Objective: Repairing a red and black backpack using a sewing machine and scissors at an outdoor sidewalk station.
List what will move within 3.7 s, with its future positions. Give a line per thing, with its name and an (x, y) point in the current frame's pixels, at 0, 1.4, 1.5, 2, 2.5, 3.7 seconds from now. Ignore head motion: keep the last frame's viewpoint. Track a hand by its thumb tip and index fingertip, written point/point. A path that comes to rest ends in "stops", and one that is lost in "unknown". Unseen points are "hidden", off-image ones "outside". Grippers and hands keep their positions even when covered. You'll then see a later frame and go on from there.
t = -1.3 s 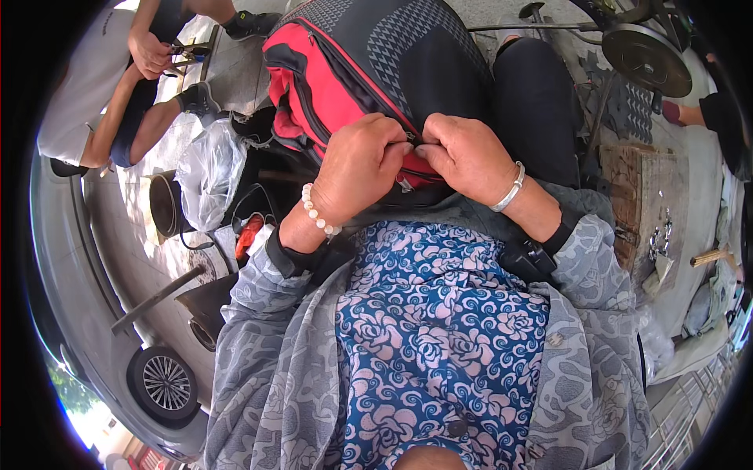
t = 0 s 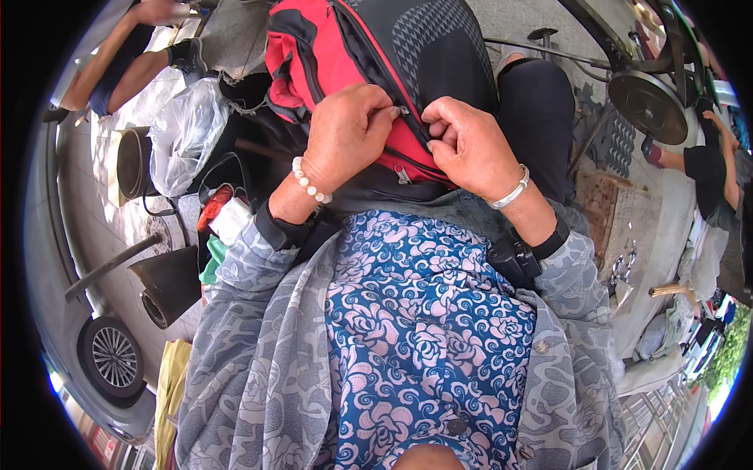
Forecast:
red and black backpack: (382, 80) (385, 76) (381, 76) (378, 67) (384, 62) (385, 72)
left hand: (391, 113)/(385, 108) (400, 170)/(413, 151) (401, 170)/(412, 151) (389, 110)/(389, 93) (397, 122)/(397, 109) (397, 127)/(395, 109)
right hand: (441, 139)/(428, 121) (431, 135)/(431, 129) (430, 132)/(432, 126) (431, 130)/(431, 126) (424, 129)/(427, 123) (421, 130)/(421, 126)

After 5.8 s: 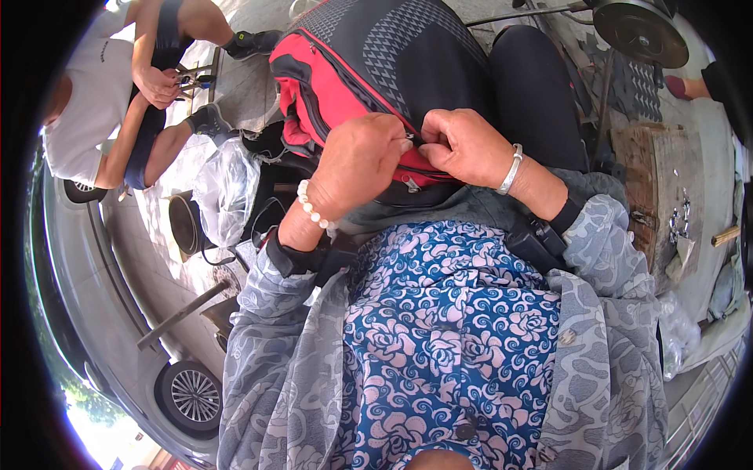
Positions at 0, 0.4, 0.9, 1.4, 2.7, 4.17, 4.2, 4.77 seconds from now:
left hand: (400, 139)/(390, 138) (395, 139)/(393, 138) (396, 142)/(393, 141) (401, 149)/(393, 149) (395, 135)/(389, 139) (421, 150)/(416, 150) (421, 151)/(415, 152) (404, 142)/(397, 143)
right hand: (426, 147)/(432, 143) (427, 152)/(434, 147) (429, 149)/(434, 140) (427, 150)/(433, 143) (426, 147)/(429, 140) (435, 151)/(440, 145) (435, 150)/(441, 144) (438, 154)/(448, 145)

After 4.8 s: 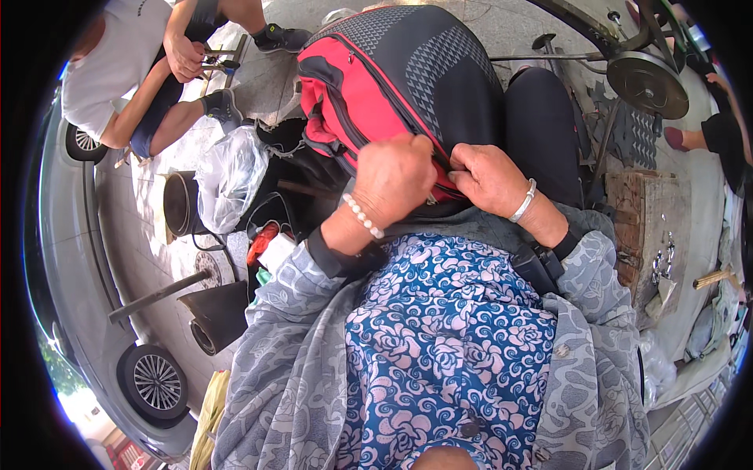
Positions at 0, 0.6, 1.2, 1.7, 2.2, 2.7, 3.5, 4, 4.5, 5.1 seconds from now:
red and black backpack: (402, 100) (412, 109) (407, 98) (381, 68) (315, 78) (327, 109) (326, 100) (328, 110) (372, 111) (355, 97)
left hand: (424, 158)/(417, 158) (339, 96)/(345, 66) (369, 55)/(391, 38) (276, 57)/(285, 47) (134, 102)/(149, 33) (401, 122)/(410, 86) (233, 117)/(202, 119) (213, 141)/(187, 136) (222, 187)/(224, 180) (256, 221)/(265, 209)
right hand: (452, 174)/(462, 168) (475, 191)/(474, 171) (472, 205)/(473, 178) (459, 204)/(458, 179) (482, 175)/(475, 154) (463, 187)/(448, 130) (534, 139)/(518, 128) (496, 176)/(491, 149) (507, 172)/(497, 92) (466, 50)/(452, 43)

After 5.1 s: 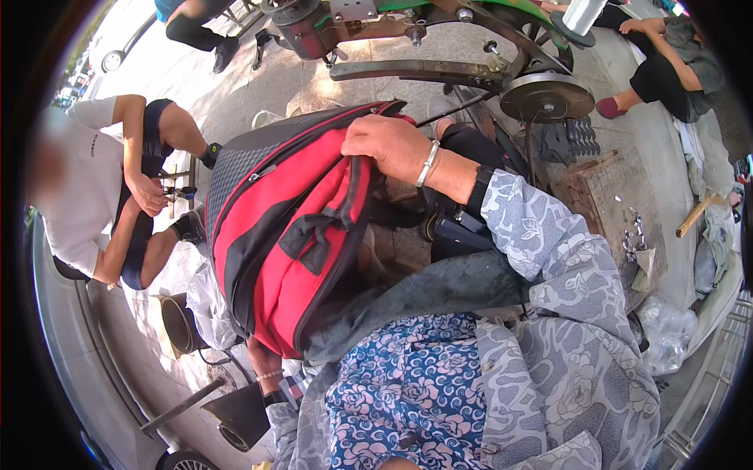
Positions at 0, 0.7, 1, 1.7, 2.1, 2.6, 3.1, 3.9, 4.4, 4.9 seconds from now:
red and black backpack: (294, 217) (303, 194) (283, 199) (296, 220) (318, 214) (320, 207) (323, 217) (292, 235) (278, 240) (282, 232)
left hand: (251, 332)/(255, 320) (247, 292)/(240, 281) (240, 286)/(235, 278) (244, 320)/(244, 330) (226, 208)/(221, 198) (328, 152)/(330, 146) (319, 156)/(321, 153) (232, 279)/(229, 278) (245, 266)/(245, 265) (264, 239)/(263, 236)
right hand: (364, 154)/(349, 155) (432, 113)/(415, 99) (405, 132)/(361, 116) (418, 200)/(394, 193) (408, 208)/(385, 204) (401, 219)/(379, 209) (344, 159)/(329, 150) (356, 147)/(350, 144) (314, 181)/(303, 173) (312, 305)/(277, 293)

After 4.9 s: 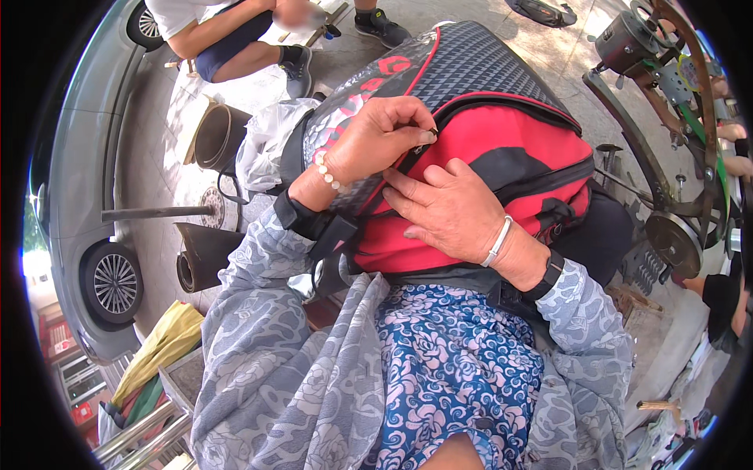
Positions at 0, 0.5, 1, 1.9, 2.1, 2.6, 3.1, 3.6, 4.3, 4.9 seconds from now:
red and black backpack: (453, 147) (425, 150) (439, 130) (433, 116) (443, 89) (519, 90) (515, 91) (487, 89) (511, 100) (499, 98)
left hand: (427, 136)/(429, 133) (293, 179)/(271, 162) (311, 146)/(313, 132) (269, 139)/(271, 131) (284, 77)/(289, 75) (475, 28)/(475, 35) (463, 25)/(461, 32) (437, 31)/(431, 37) (492, 91)/(507, 88) (519, 92)/(519, 78)
right hand: (416, 230)/(396, 193) (472, 128)/(472, 106) (485, 140)/(486, 111) (435, 105)/(418, 90) (424, 84)/(406, 68) (537, 108)/(530, 82) (563, 97)/(550, 72) (515, 107)/(493, 80) (509, 99)/(490, 71) (530, 111)/(509, 93)

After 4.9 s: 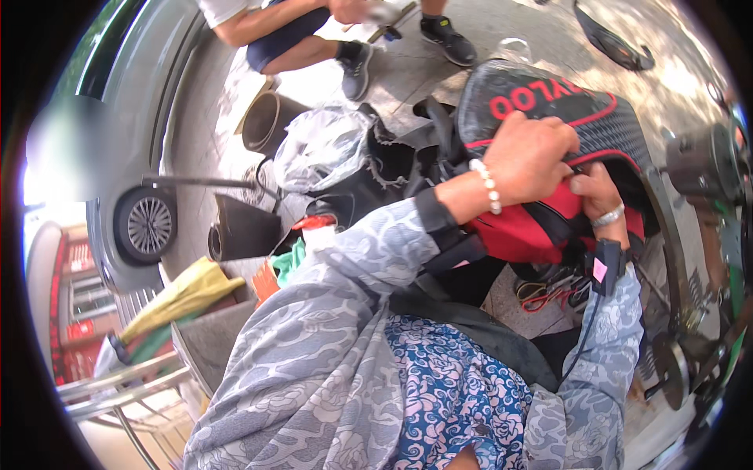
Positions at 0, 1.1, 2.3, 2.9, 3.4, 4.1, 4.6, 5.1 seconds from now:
red and black backpack: (544, 164) (577, 156) (558, 163) (563, 168) (546, 171) (586, 156) (569, 155) (492, 184)
bunch of green and white fabric scraps: (299, 254) (315, 261) (316, 258) (312, 258) (262, 297) (260, 314) stops
black fabric scrap: hidden hidden (271, 267) (271, 267) (271, 267) (283, 266) (269, 260) (286, 298)
left hand: (566, 166)/(570, 149) (359, 248)/(346, 234) (360, 254)/(339, 241) (345, 248)/(343, 243) (252, 297)/(252, 294) (308, 272)/(306, 270) (291, 262)/(287, 256) (306, 264)/(311, 257)
right hand: (574, 186)/(559, 156) (623, 175)/(608, 140) (354, 22)/(356, 28) (354, 18)/(353, 23) (402, 51)/(394, 53) (616, 144)/(603, 121) (628, 167)/(619, 136) (526, 187)/(521, 158)

